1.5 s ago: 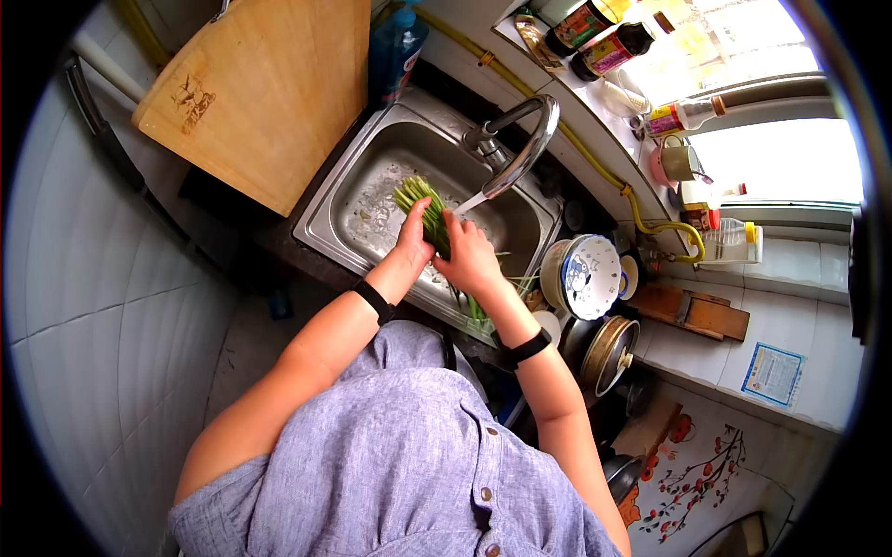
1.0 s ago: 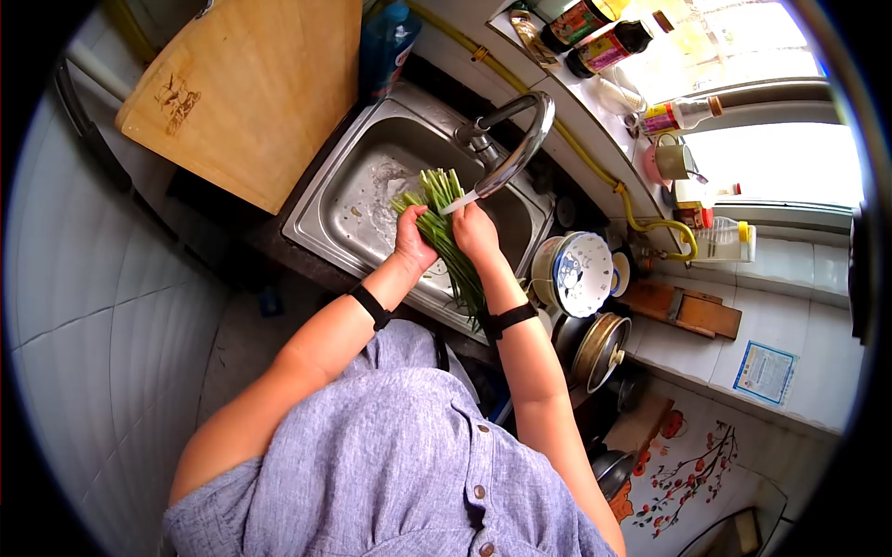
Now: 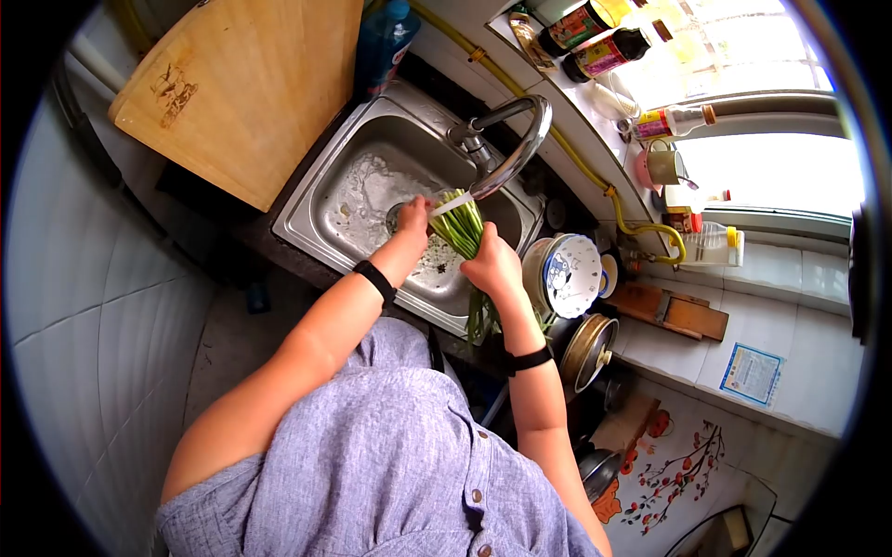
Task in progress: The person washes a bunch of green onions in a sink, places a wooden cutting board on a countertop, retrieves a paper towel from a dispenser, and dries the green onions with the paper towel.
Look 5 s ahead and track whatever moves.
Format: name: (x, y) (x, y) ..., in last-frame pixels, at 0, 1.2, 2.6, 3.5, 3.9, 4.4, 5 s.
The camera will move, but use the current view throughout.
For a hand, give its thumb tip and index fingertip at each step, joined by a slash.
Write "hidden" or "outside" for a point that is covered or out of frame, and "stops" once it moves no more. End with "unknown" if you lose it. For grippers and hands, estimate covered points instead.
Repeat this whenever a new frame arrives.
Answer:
bunch of green onions: (474, 251) (481, 247) (472, 258) (458, 229) (430, 234) (444, 243) (442, 246)
left hand: (420, 193)/(433, 200) (449, 213)/(454, 203) (433, 198)/(437, 203) (436, 200)/(451, 213) (426, 208)/(434, 204) (436, 222)/(445, 214) (426, 209)/(442, 206)
right hand: (473, 260)/(486, 240) (480, 258)/(495, 223) (448, 237)/(451, 224) (452, 238)/(470, 217) (415, 197)/(439, 185) (443, 185)/(441, 195) (424, 195)/(425, 210)

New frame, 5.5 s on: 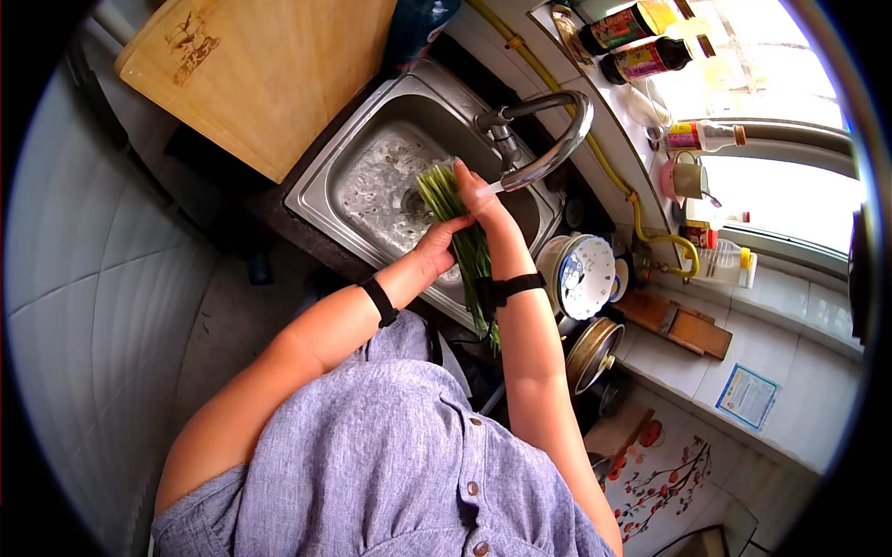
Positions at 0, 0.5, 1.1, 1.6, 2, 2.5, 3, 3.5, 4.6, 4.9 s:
bunch of green onions: (467, 242) (456, 215) (508, 262) (500, 263) (505, 242) (531, 284) (497, 265) (489, 258) (498, 261) (477, 238)
left hand: (469, 213)/(476, 210) (444, 185)/(457, 184) (460, 189)/(472, 189) (464, 200)/(468, 203) (456, 181)/(464, 169) (451, 192)/(451, 186) (462, 194)/(467, 197) (442, 181)/(458, 186) (433, 173)/(456, 180) (433, 170)/(448, 175)
right hand: (456, 163)/(460, 175) (463, 226)/(473, 182) (512, 278)/(526, 233) (512, 276)/(519, 232) (508, 258)/(520, 219) (521, 295)/(523, 264) (494, 248)/(477, 250) (479, 230)/(470, 238) (484, 261)/(482, 247) (456, 230)/(464, 199)

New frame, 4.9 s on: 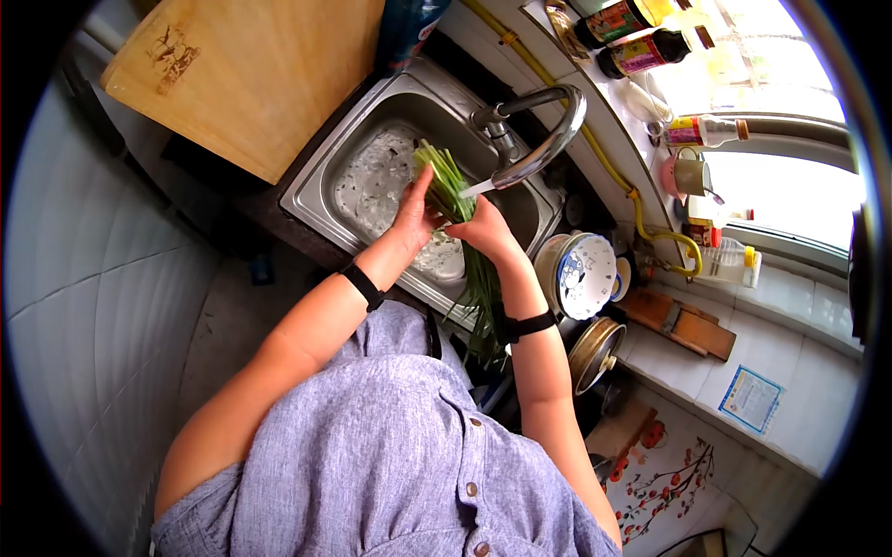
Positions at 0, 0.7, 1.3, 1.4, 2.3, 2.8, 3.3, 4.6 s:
bunch of green onions: (471, 237) (484, 240) (472, 221) (443, 206) (366, 160) (360, 137) (356, 129) (519, 239)
left hand: (426, 168)/(442, 174) (443, 182)/(452, 179) (442, 176)/(456, 181) (432, 176)/(443, 178) (380, 153)/(364, 132) (377, 134)/(362, 113) (378, 129)/(364, 104) (459, 157)/(491, 167)
right hand: (449, 229)/(458, 198) (467, 241)/(469, 216) (459, 216)/(457, 182) (442, 225)/(439, 180) (511, 140)/(518, 134) (527, 165)/(527, 137) (500, 176)/(507, 168) (524, 260)/(531, 237)

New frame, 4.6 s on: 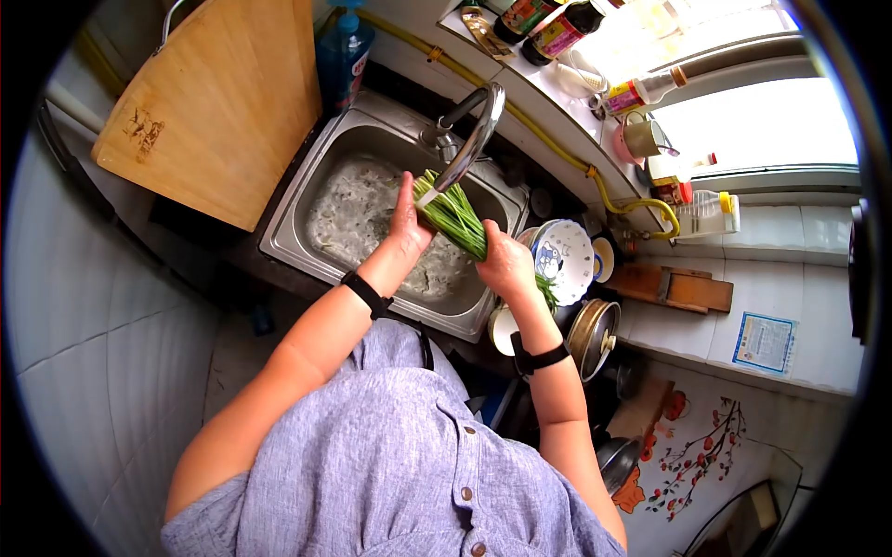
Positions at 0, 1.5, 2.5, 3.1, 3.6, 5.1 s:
bunch of green onions: (477, 237) (443, 232) (340, 184) (388, 233) (419, 213) (445, 209)
left hand: (406, 174)/(438, 176) (365, 188)/(391, 190) (359, 184)/(352, 173) (408, 239)/(409, 232) (412, 222)/(416, 194) (362, 224)/(366, 226)
right hand: (486, 255)/(487, 232) (464, 244)/(461, 225) (406, 230)/(409, 188) (415, 225)/(395, 198) (442, 230)/(444, 225) (475, 210)/(474, 213)

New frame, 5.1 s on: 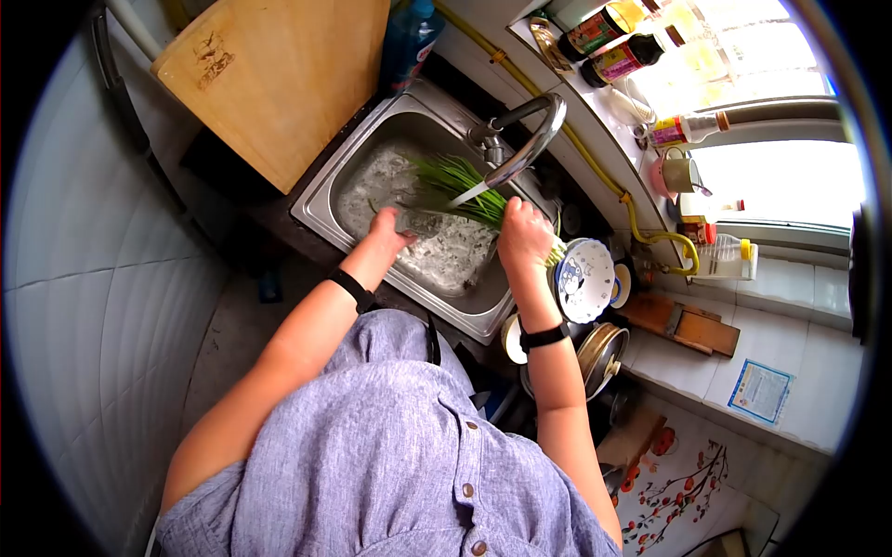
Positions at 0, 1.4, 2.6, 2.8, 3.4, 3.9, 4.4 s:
bunch of green onions: (488, 206) (464, 203) (423, 198) (431, 200) (446, 199) (436, 202) (435, 190)
left hand: (398, 208)/(401, 210) (449, 188)/(447, 192) (411, 177)/(420, 180) (422, 180)/(439, 181) (462, 185)/(473, 191) (424, 195)/(439, 199) (424, 181)/(446, 185)
right hand: (516, 213)/(515, 215) (503, 222)/(504, 219) (469, 188)/(467, 180) (473, 172)/(463, 175) (492, 209)/(504, 194) (456, 190)/(455, 194) (430, 201)/(440, 194)

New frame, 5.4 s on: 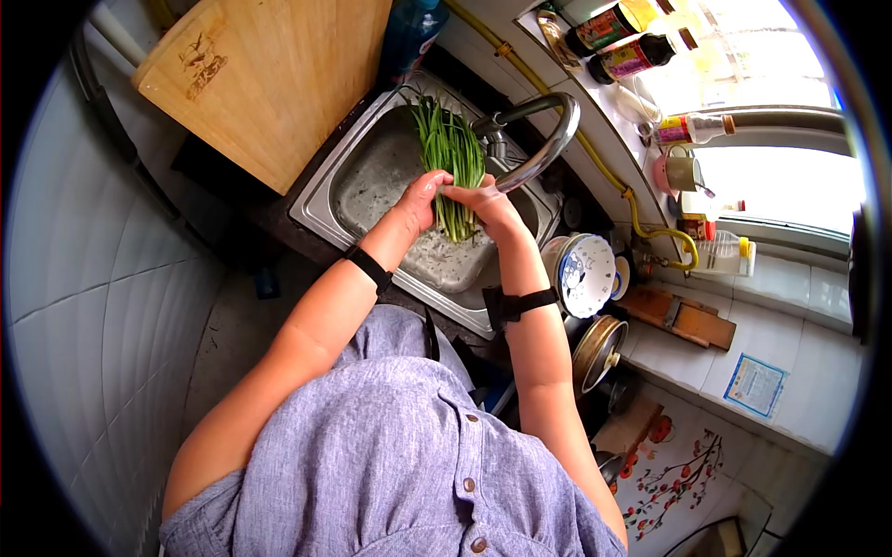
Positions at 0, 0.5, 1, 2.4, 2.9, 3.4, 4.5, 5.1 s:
bunch of green onions: (452, 170) (451, 171) (445, 173) (450, 191) (445, 184) (456, 196) (447, 198) (454, 188)
left hand: (444, 175)/(457, 176) (457, 170)/(465, 172) (451, 171)/(459, 170) (461, 173)/(483, 176) (438, 166)/(461, 169) (461, 176)/(477, 180) (456, 189)/(460, 194) (468, 180)/(466, 184)
right hand: (451, 187)/(456, 177) (457, 183)/(455, 178) (457, 190)/(458, 187) (467, 187)/(487, 169) (453, 182)/(467, 167) (556, 189)/(538, 172) (501, 188)/(483, 185) (503, 241)/(514, 227)

